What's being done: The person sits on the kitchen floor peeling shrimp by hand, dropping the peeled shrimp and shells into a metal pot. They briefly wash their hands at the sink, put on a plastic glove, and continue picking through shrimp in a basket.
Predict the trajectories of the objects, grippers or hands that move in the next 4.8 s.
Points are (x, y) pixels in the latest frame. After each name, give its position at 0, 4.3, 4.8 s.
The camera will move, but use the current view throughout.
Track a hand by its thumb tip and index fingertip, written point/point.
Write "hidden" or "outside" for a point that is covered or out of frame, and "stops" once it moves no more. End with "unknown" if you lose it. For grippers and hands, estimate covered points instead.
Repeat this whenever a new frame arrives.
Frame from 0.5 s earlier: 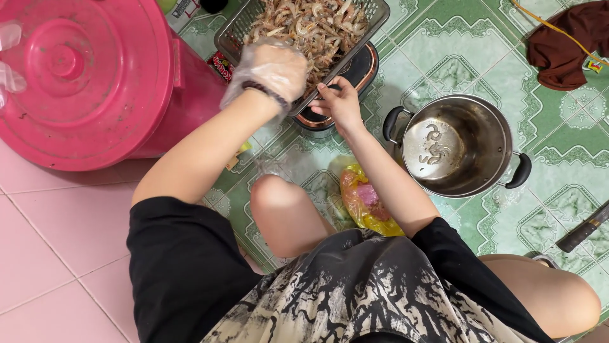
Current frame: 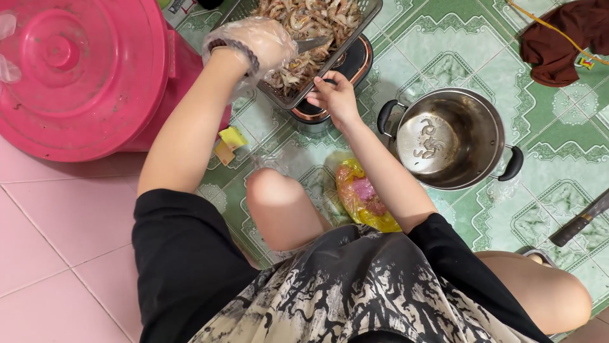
small knife with light wooden handle: (303, 45) (253, 9) outside
left hand: (274, 58)/(277, 58) (250, 40)/(233, 7) (283, 35)/outside

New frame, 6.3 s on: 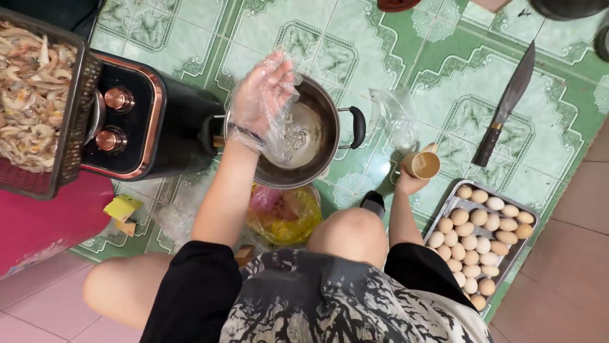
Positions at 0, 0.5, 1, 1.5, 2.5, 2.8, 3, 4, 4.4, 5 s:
left hand: (271, 61)/(282, 53) (255, 63)/(292, 44) (240, 90)/(278, 69) (265, 97)/(302, 80) (297, 125)/(334, 118) (311, 130)/(346, 125) (314, 128)/(348, 124) (322, 136)/(340, 122) (295, 150)/(326, 132) (293, 153)/(331, 129)
right hand: (402, 160)/(426, 158) (402, 169)/(402, 166) (331, 84)/(324, 72) (349, 51)/(344, 56) (398, 71)/(396, 69) (359, 119)/(354, 108) (360, 121)/(356, 110) (354, 118)/(352, 118) (371, 116)/(369, 108) (368, 119)/(367, 113)

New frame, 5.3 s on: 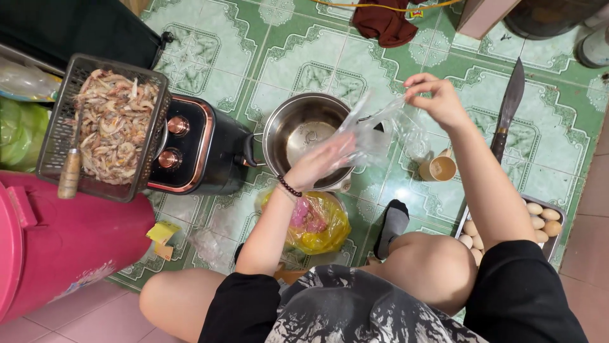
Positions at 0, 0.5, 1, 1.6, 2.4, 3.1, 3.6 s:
left hand: (333, 147)/(350, 135) (306, 174)/(316, 158) (285, 177)/(292, 163) (282, 181)/(289, 165) (284, 147)/(292, 136) unknown
right hand: (408, 102)/(406, 97) (468, 96)/(470, 97) (469, 154)/(475, 139) (437, 182)/(440, 181) (449, 184)/(445, 185) unknown

